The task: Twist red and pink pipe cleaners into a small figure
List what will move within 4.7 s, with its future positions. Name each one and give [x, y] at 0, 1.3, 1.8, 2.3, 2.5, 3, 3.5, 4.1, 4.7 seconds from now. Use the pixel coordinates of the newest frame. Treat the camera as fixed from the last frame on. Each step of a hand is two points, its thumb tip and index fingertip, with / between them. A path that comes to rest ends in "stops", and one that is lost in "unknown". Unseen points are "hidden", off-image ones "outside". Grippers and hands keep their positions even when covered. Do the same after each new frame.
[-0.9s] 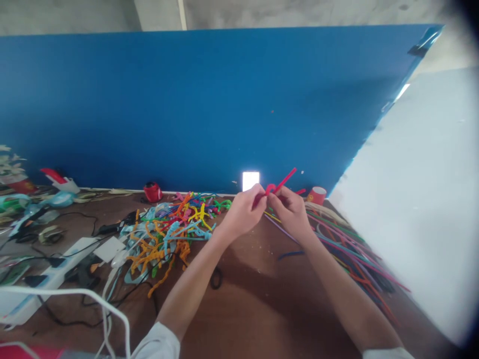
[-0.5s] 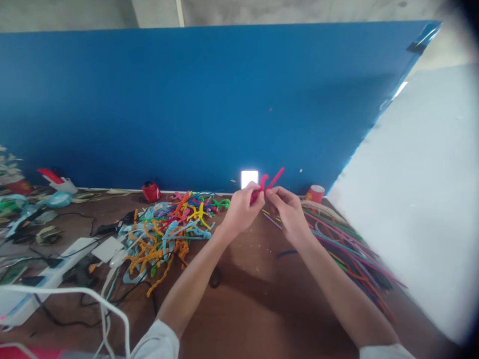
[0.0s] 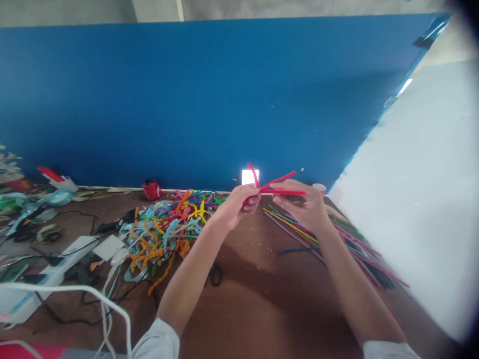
red pipe cleaner figure: [262, 189] [265, 187] [259, 190] [270, 200] [271, 199] [270, 193] [257, 188] [266, 200] [275, 197]
left hand: [262, 192]/[255, 198] [265, 190]/[262, 195] [260, 189]/[248, 197] [273, 202]/[266, 209] [274, 200]/[267, 208] [269, 196]/[268, 200] [257, 185]/[249, 196] [268, 198]/[260, 205] [272, 202]/[270, 204]
right hand: [275, 199]/[270, 192] [271, 193]/[267, 199] [276, 204]/[271, 192] [272, 209]/[266, 200] [274, 205]/[272, 205] [269, 190]/[274, 199] [272, 197]/[267, 194] [272, 206]/[265, 200] [275, 191]/[282, 206]

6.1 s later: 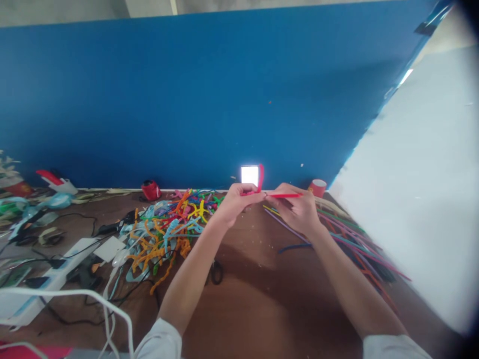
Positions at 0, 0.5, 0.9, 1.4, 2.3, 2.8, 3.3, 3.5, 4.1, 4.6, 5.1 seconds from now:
left hand: [268, 197]/[258, 203] [264, 194]/[263, 201] [262, 194]/[263, 198] [263, 194]/[259, 199] [268, 195]/[264, 198] [262, 189]/[259, 196] [271, 198]/[264, 207] [271, 193]/[263, 202] [266, 189]/[264, 196] [269, 196]/[263, 204] [264, 195]/[264, 200]
right hand: [269, 203]/[265, 200] [266, 190]/[271, 197] [264, 189]/[266, 197] [281, 199]/[264, 193] [271, 187]/[278, 202] [275, 185]/[270, 193] [271, 202]/[268, 202] [272, 196]/[275, 204] [271, 188]/[273, 202] [271, 199]/[267, 199] [268, 192]/[277, 203]

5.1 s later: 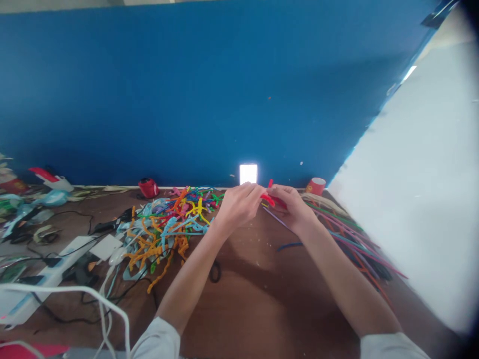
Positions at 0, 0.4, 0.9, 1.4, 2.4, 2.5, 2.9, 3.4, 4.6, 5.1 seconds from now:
red pipe cleaner figure: [267, 196] [263, 189] [265, 189] [262, 188] [262, 190] [264, 190] [262, 188] [260, 191] [264, 188] [262, 195]
right hand: [267, 190]/[276, 201] [275, 191]/[270, 182] [272, 191]/[280, 203] [276, 188]/[273, 179] [269, 193]/[279, 206] [269, 189]/[277, 204] [272, 191]/[271, 180] [272, 196]/[261, 188] [278, 183]/[280, 191] [275, 197]/[268, 194]

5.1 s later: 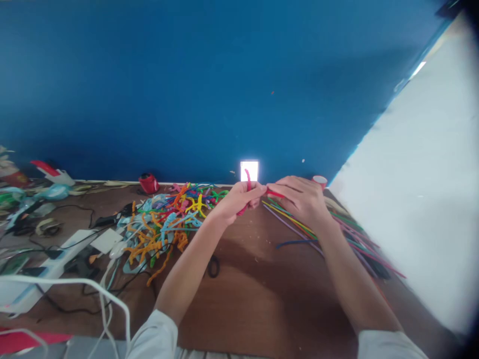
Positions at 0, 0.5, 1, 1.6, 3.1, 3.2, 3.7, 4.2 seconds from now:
red pipe cleaner figure: [262, 192] [258, 190] [259, 187] [254, 194] [251, 197] [252, 199] [253, 198] [254, 193]
right hand: [275, 195]/[268, 192] [262, 188]/[268, 202] [264, 189]/[264, 196] [266, 196]/[259, 191] [271, 196]/[262, 192] [271, 199]/[263, 194] [271, 194]/[273, 202] [269, 184]/[271, 194]

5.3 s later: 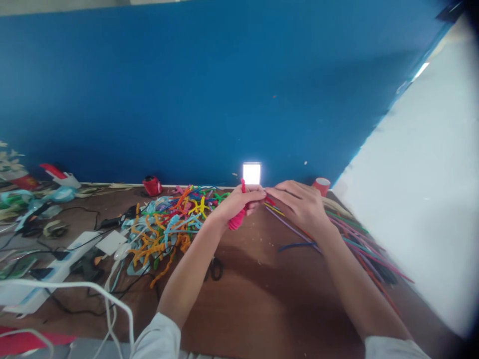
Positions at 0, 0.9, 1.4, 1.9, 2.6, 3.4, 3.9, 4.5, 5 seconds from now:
red pipe cleaner figure: [249, 202] [255, 191] [250, 198] [261, 204] [252, 197] [250, 201] [255, 197] stops
right hand: [275, 199]/[265, 195] [270, 187]/[271, 187] [273, 196]/[265, 192] [270, 189]/[281, 201] [274, 190]/[272, 184] [271, 192]/[280, 205] [271, 189]/[281, 205] [269, 187]/[275, 204] [276, 183]/[279, 201]

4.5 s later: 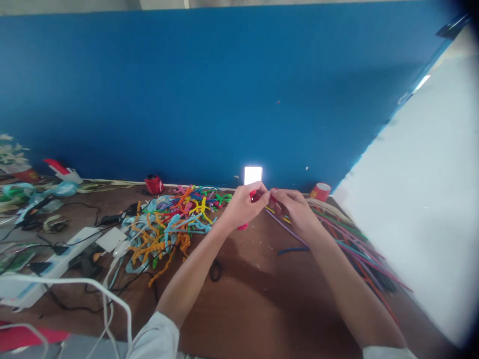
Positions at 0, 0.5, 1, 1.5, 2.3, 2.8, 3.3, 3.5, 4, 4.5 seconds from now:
left hand: [270, 195]/[266, 203] [271, 193]/[267, 202] [271, 192]/[266, 201] [272, 195]/[267, 203] [271, 193]/[268, 200] [277, 198]/[272, 205] [279, 200]/[272, 207] stops
right hand: [271, 191]/[276, 208] [277, 187]/[280, 204] [279, 198]/[271, 188] [277, 202]/[269, 196] [274, 193]/[276, 197] [275, 193]/[281, 205] [277, 194]/[275, 193] [280, 198]/[274, 199] [282, 203]/[271, 201] [284, 206]/[273, 201]

